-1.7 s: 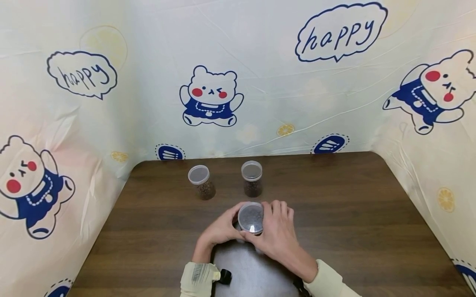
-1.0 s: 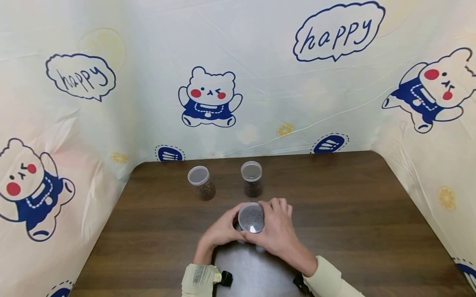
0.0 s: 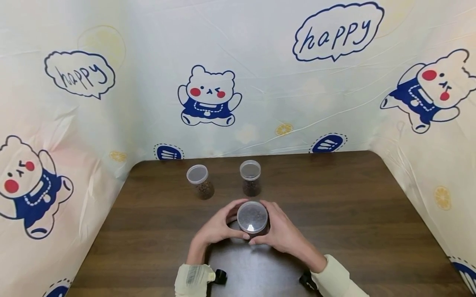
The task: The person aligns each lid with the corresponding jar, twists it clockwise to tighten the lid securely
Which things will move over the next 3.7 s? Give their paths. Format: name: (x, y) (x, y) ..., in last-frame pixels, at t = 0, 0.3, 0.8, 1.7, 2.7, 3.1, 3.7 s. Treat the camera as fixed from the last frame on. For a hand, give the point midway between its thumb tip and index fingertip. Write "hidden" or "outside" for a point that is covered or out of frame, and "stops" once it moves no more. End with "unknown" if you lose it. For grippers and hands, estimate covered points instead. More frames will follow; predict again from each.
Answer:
round clear plastic lid: (252, 216) (252, 216) (255, 216) (286, 194) (305, 176) stops
clear plastic jar with dark contents: (252, 224) (252, 224) (255, 223) (285, 202) (303, 185) stops
left hand: (242, 218) (238, 220) (242, 219) (274, 198) (294, 180) stops
right hand: (248, 221) (249, 222) (251, 221) (282, 199) (302, 182) stops

